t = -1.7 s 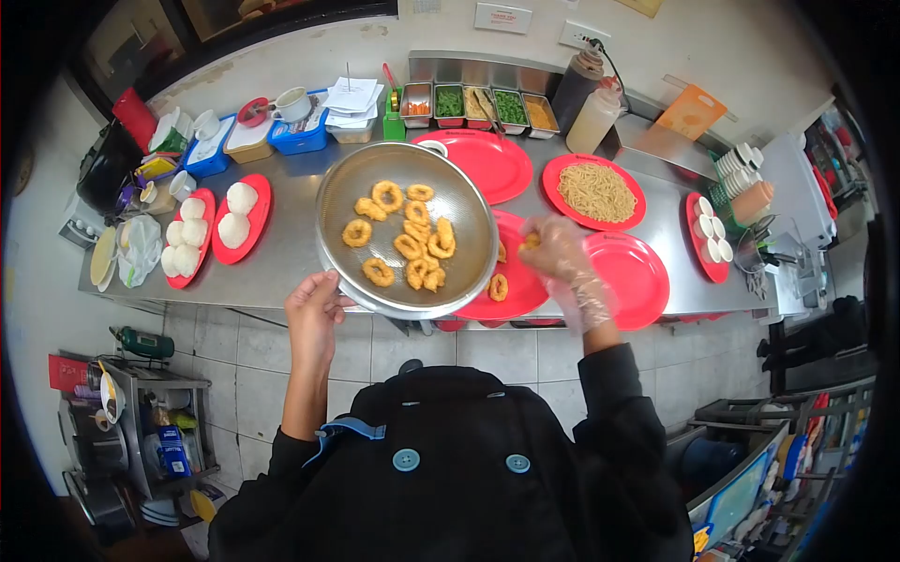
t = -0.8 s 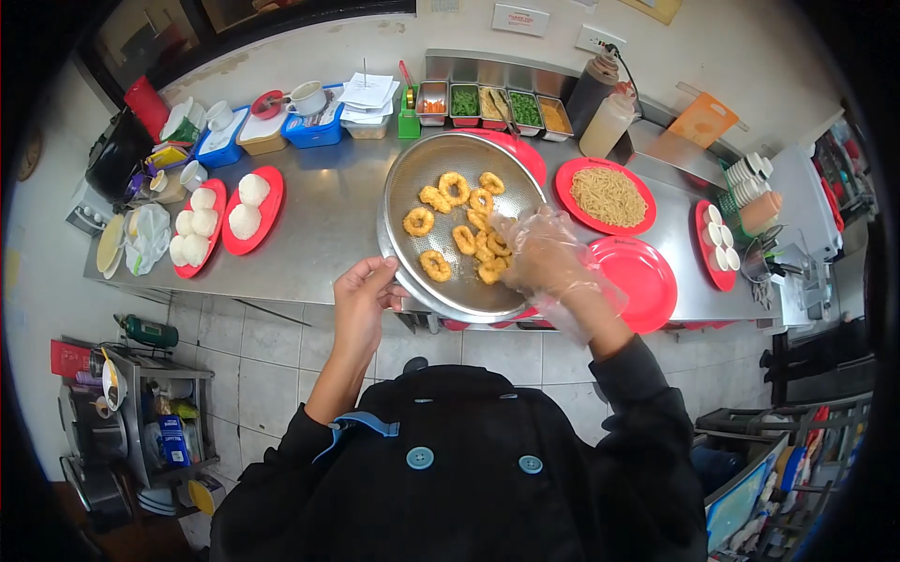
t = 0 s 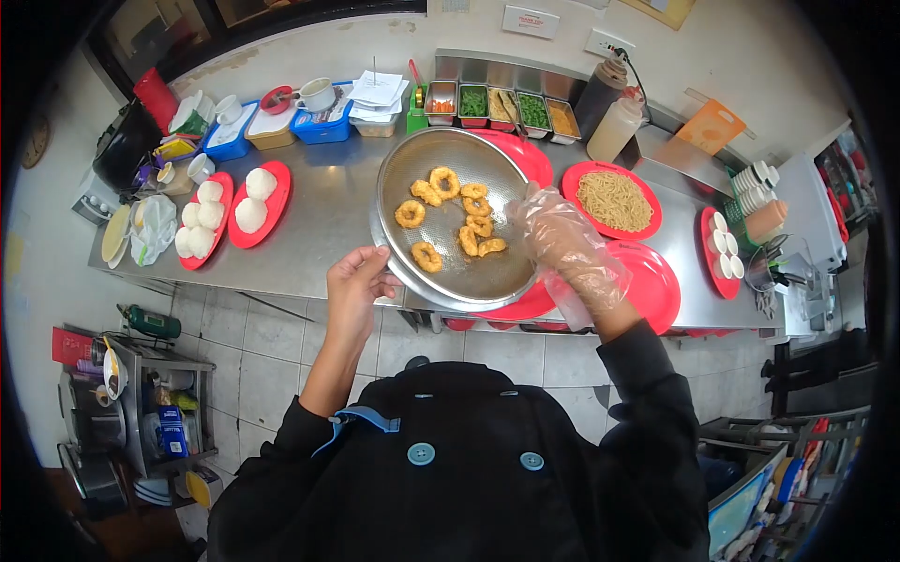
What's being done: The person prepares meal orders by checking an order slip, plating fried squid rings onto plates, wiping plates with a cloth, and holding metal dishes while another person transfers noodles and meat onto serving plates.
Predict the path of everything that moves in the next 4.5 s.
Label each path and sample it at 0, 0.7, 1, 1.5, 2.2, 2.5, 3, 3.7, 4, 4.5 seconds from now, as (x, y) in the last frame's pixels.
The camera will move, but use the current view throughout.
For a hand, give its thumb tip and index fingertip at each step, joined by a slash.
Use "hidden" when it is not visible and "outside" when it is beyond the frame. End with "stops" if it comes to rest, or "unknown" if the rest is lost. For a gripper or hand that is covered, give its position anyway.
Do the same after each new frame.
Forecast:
steel strainer bowl: (456, 219) (437, 212) (455, 216) (474, 223) (475, 239) (470, 237) (437, 227) (417, 221) (453, 226) (420, 226)
fried squid rings: (457, 215) (447, 209) (457, 209) (445, 202) (447, 231) (453, 233) (518, 207) (535, 275) stops
left hand: (384, 247)/(390, 252) (358, 248)/(366, 254) (374, 250)/(382, 255) (393, 259)/(403, 262) (405, 269)/(410, 273) (400, 267)/(407, 270) (356, 267)/(364, 267) (334, 264)/(343, 266) (371, 256)/(379, 259) (343, 264)/(350, 268)
right hand: (532, 231)/(517, 214) (557, 237)/(557, 221) (549, 206)/(552, 192) (458, 267)/(435, 224) (459, 245)/(461, 183) (474, 242)/(466, 199) (519, 228)/(518, 197) (537, 239)/(538, 211) (486, 257)/(486, 239) (552, 250)/(562, 244)

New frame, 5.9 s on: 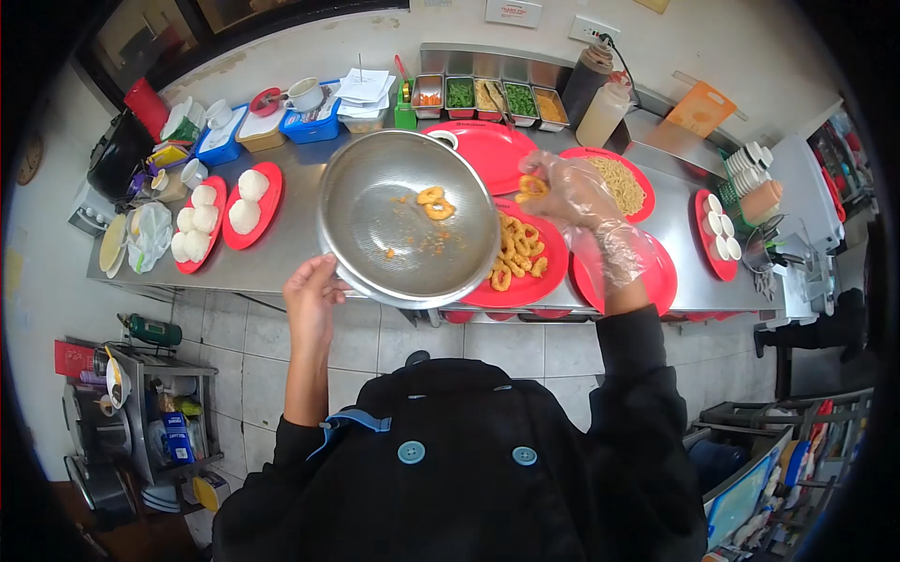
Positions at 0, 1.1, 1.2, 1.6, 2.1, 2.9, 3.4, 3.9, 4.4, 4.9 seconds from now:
steel strainer bowl: (408, 218) (429, 217) (432, 217) (405, 213) (424, 214) (367, 205) (369, 195) (384, 190) (574, 253) outside
left hand: (328, 257)/(336, 258) (345, 251)/(354, 253) (349, 251)/(358, 253) (329, 253)/(337, 255) (344, 249)/(352, 254) (303, 253)/(307, 255) (297, 245)/(302, 246) (311, 240)/(316, 241) (472, 216)/(478, 221) (517, 554)/(511, 550)
right hand: (528, 209)/(530, 177) (463, 199)/(452, 184) (479, 209)/(464, 193) (530, 257)/(531, 226) (508, 238)/(515, 215) (533, 269)/(545, 245) (505, 283)/(536, 238) (506, 216)/(513, 195) (584, 430)/(599, 430) (443, 506)/(458, 511)

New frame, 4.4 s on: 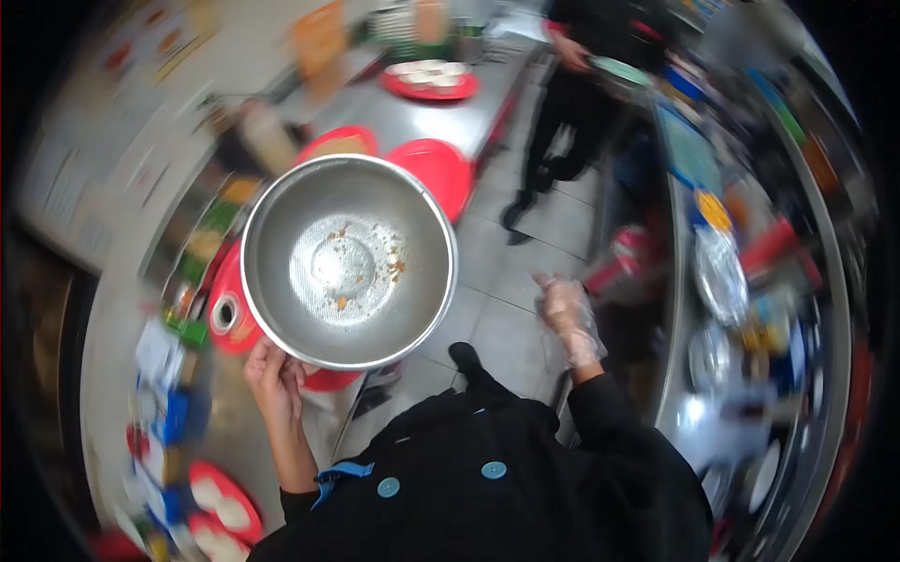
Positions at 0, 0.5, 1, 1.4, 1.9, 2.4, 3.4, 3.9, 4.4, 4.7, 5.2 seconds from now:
steel strainer bowl: (349, 263) (656, 425) (734, 431) (741, 423) stops
round metal dish with spoon: (710, 360) (710, 360) (710, 360) (709, 363) (679, 429) (625, 552) outside hidden hidden hidden hidden
round metal dish: hidden (710, 496) (710, 496) (703, 506) (663, 524) outside outside hidden hidden hidden hidden
left hand: (281, 343)/(288, 339) (629, 406)/(625, 408) (725, 433)/(721, 431) (691, 380)/(687, 383) (660, 422)/(658, 422) (632, 522)/(628, 519) outside outside outside outside outside
right hand: (538, 297)/(546, 282) (563, 444)/(574, 432) (695, 506)/(688, 498) (678, 528)/(672, 525) (647, 559)/(645, 561) outside outside unknown

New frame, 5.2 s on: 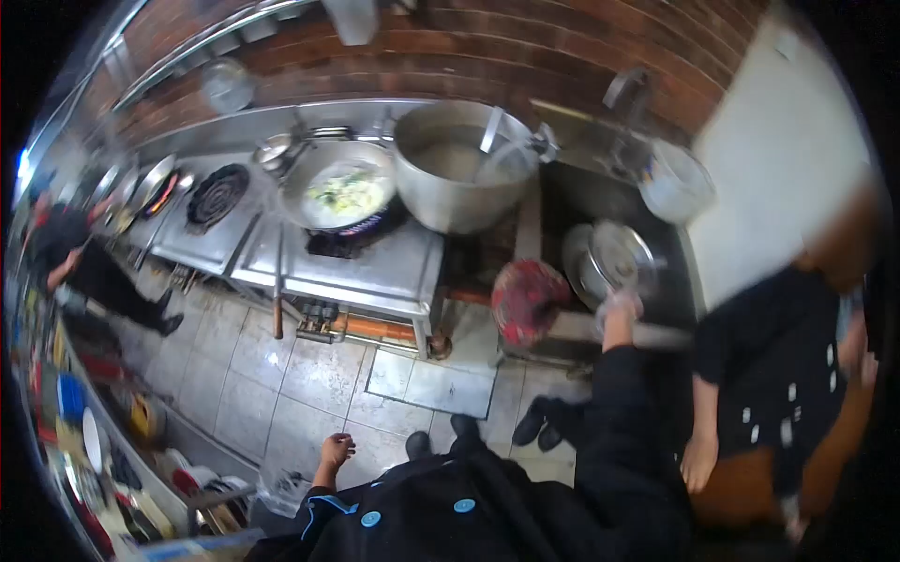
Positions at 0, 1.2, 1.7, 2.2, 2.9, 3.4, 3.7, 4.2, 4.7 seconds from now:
left hand: (350, 440)/(352, 438) outside outside outside unknown
right hand: (610, 289)/(614, 299) outside outside outside outside outside (124, 552)/(127, 552) (141, 547)/(141, 542) (138, 545)/(139, 542)

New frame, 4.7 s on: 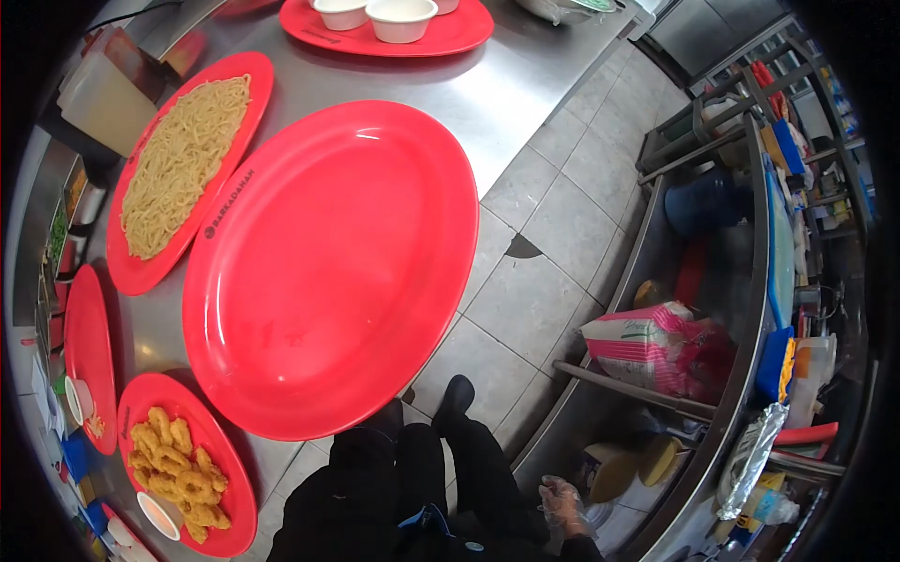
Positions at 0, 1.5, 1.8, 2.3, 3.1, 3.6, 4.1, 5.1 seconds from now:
left hand: (333, 344)/(334, 341) (692, 5)/outside outside unknown
right hand: (541, 489)/(545, 481) outside outside unknown

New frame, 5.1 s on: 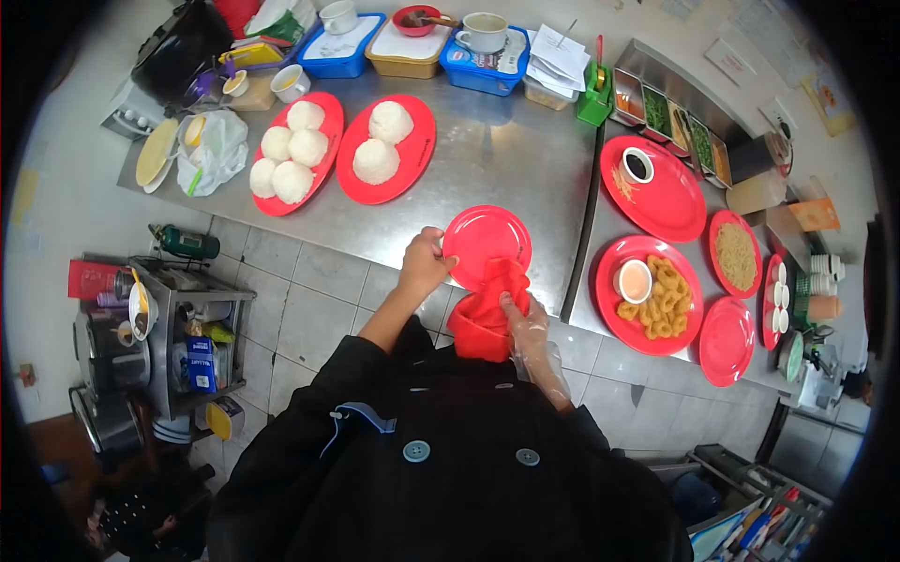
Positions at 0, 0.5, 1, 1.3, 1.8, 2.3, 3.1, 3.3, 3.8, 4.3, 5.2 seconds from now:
small round red plate: (487, 246) (473, 244) (462, 238) (466, 238) (468, 238) (462, 236) (471, 153) (484, 149) (491, 139) stops
small round red plate: (487, 251) hidden hidden hidden hidden hidden (448, 243) (448, 243) (475, 215) (471, 234) (328, 191)
red cloth: (488, 312) (514, 238) (510, 235) (518, 234) (507, 238) (494, 226) (517, 244) (525, 242) (480, 253) (486, 248) (527, 202)
left hand: (453, 258)/(444, 240) (456, 237)/(447, 227) (457, 236)/(447, 226) (458, 236)/(447, 227) (459, 230)/(447, 224) (467, 204)/(465, 201) (456, 132)/(459, 140) (464, 135)/(466, 146) (447, 238)/(447, 242) (454, 234)/(450, 237) (479, 172)/(480, 153)
right hand: (506, 294)/(506, 292) (496, 226)/(516, 207) (483, 215)/(496, 194) (500, 210)/(512, 194) (509, 209)/(526, 198) (479, 209)/(496, 177) (514, 221)/(522, 206) (549, 212)/(557, 189) (451, 257)/(482, 215) (478, 270)/(500, 225) (539, 189)/(552, 164)

